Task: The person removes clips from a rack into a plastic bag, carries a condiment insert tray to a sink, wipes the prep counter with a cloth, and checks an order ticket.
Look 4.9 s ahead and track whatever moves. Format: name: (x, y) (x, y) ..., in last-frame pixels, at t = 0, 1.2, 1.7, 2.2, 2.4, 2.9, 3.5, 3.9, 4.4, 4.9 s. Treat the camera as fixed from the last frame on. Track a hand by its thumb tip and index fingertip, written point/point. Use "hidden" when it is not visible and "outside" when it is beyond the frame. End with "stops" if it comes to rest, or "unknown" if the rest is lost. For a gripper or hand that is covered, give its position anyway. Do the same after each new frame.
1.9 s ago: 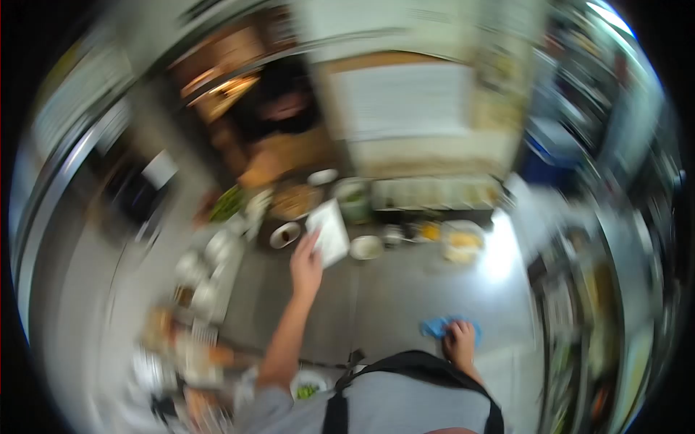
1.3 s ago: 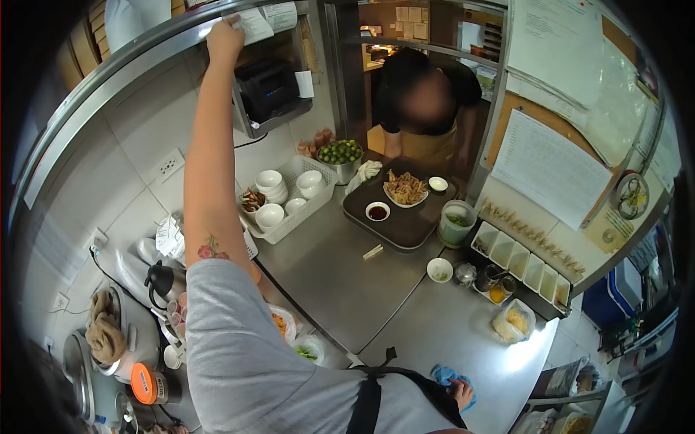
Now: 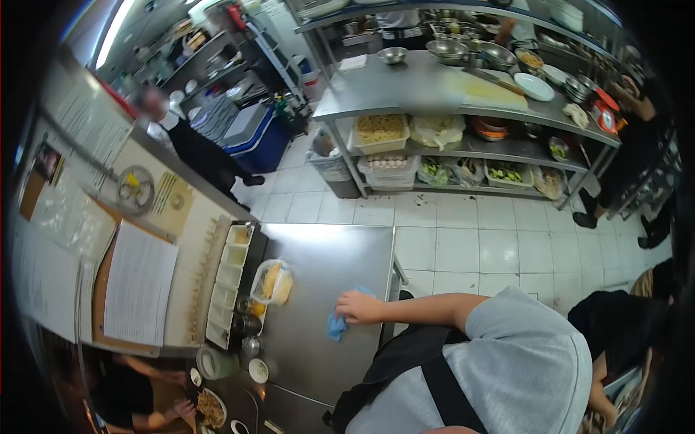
blue cleaning cloth: (343, 318) (309, 308) (321, 286) stops
left hand: outside (314, 332)/(309, 336) (375, 371)/(380, 367) (383, 377)/(387, 374) (381, 374)/(385, 371) (381, 367)/(385, 364) (394, 357)/(396, 355) (413, 355)/(415, 355) (389, 370)/(392, 371) outside
right hand: (347, 320)/(339, 318) (324, 289)/(311, 285) (377, 279)/(377, 280) (324, 303)/(325, 302) (325, 302)/(327, 302) (326, 303)/(330, 301) (331, 293)/(338, 291) (346, 278)/(355, 276) (366, 196)/(369, 199) (294, 220)/(299, 225)

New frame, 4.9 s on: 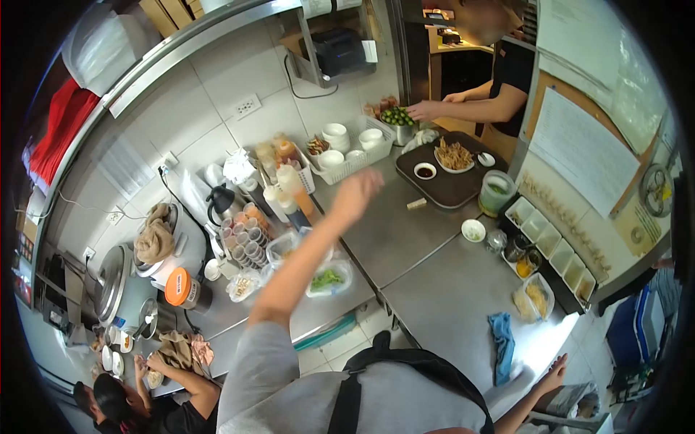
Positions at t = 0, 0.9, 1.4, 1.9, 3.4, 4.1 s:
white paper order ticket: (317, 8) (455, 204) (454, 276) (453, 276) (315, 13) (375, 19)
wooden clothespin: (416, 203) (416, 203) (416, 203) (416, 203) (481, 301) (599, 252)
left hand: (372, 178)/(374, 186) (439, 202)/(446, 183) (438, 287)/(444, 271) (438, 288)/(444, 271) (307, 10)/(306, 4) (441, 163)/(448, 130)
right hand: (563, 358)/(556, 359) (490, 314)/(491, 312) (449, 285)/(451, 286) (447, 280)/(450, 280) (480, 303)/(486, 298) (596, 262)/(603, 251)

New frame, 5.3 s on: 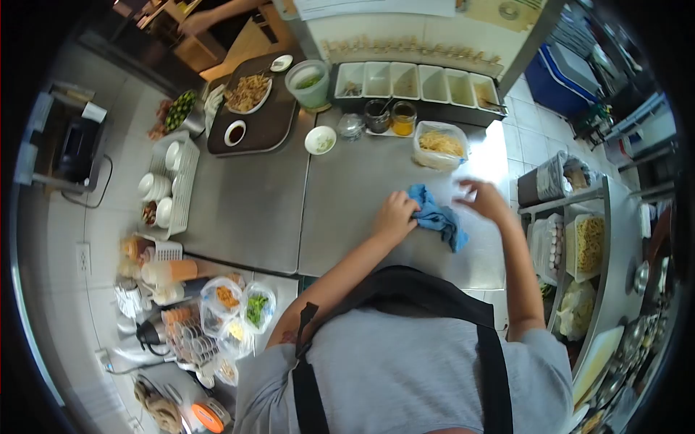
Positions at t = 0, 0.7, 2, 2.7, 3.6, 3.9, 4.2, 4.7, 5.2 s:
small metal tongs: (491, 105) (490, 80) (491, 96) (480, 77) (494, 96) (492, 92) (496, 95) (488, 97) (487, 95)
left hand: (414, 222)/(418, 203) (316, 187)/(304, 174) (316, 187)/(305, 174) (316, 187)/(304, 175) (316, 187)/(305, 173) (316, 186)/(306, 173) (317, 187)/(306, 174) (316, 187)/(300, 172) (316, 187)/(300, 173)
right hand: (457, 199)/(461, 184) (494, 81)/(499, 83) (501, 97)/(502, 98) (486, 72)/(492, 74) (503, 106)/(494, 91) (498, 95)/(491, 83) (504, 84)/(499, 82) (494, 92)/(491, 86) (489, 97)/(493, 96)

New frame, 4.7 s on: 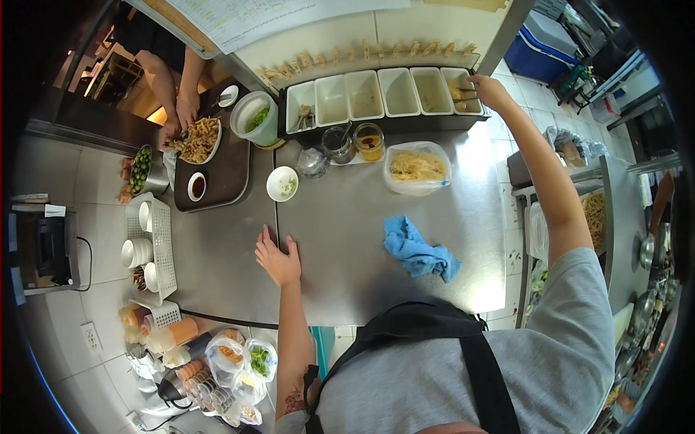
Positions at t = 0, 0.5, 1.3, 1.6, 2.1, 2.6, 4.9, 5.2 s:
small metal tongs: (467, 94) (466, 94) (479, 87) (482, 75) (495, 56) hidden (481, 96) (486, 95)
clump of shredded yellow ginger: (459, 98) (458, 94) (468, 85) (474, 72) (485, 53) hidden (471, 86) (475, 85)
right hand: (474, 88)/(468, 79) (468, 96)/(472, 93) (485, 96)/(487, 91) (491, 88)/(494, 82) (504, 73)/(508, 65) unknown

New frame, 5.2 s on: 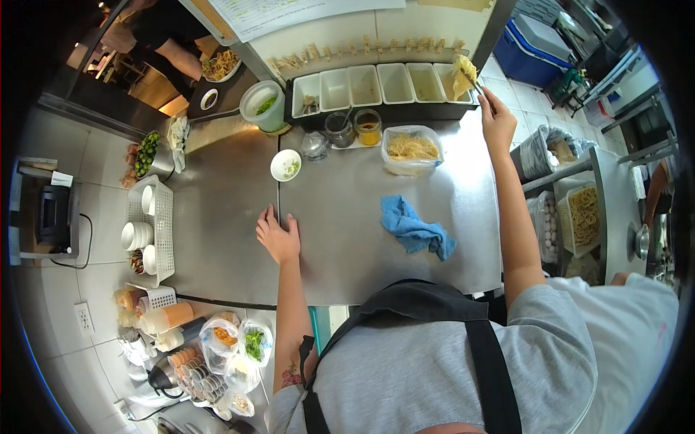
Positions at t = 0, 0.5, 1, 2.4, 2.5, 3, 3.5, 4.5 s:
small metal tongs: (472, 81) (493, 63) (430, 154) (458, 93) (454, 80) (457, 83) (450, 90) (457, 94)
clump of shredded yellow ginger: (464, 75) (481, 51) (407, 145) stops
right hand: (480, 98)/(484, 90) (504, 88)/(507, 76) (438, 162)/(435, 149) (461, 92)/(470, 86) (462, 79)/(467, 77) (463, 82)/(461, 81) (455, 83)/(459, 86) (456, 94)/(468, 92)

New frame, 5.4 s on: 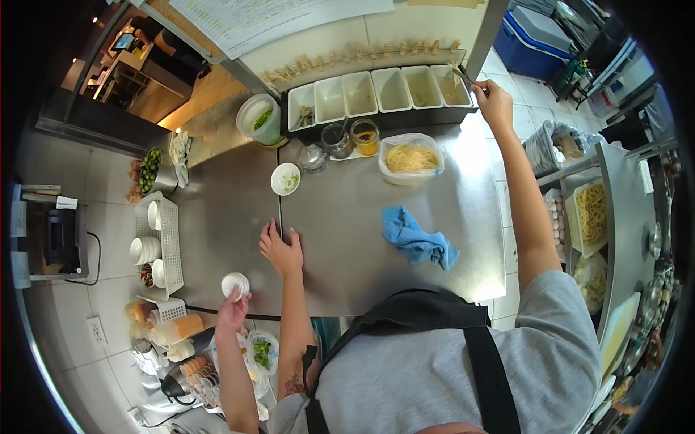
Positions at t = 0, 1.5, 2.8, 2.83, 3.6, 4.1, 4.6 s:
small metal tongs: (467, 79) (431, 162) (454, 93) (454, 94) (467, 86) (453, 119) (440, 157)
right hand: (474, 86)/(478, 85) (447, 168)/(448, 156) (459, 93)/(464, 84) (459, 92)/(464, 83) (475, 99)/(480, 100) (467, 132)/(467, 132) (453, 165)/(458, 156)

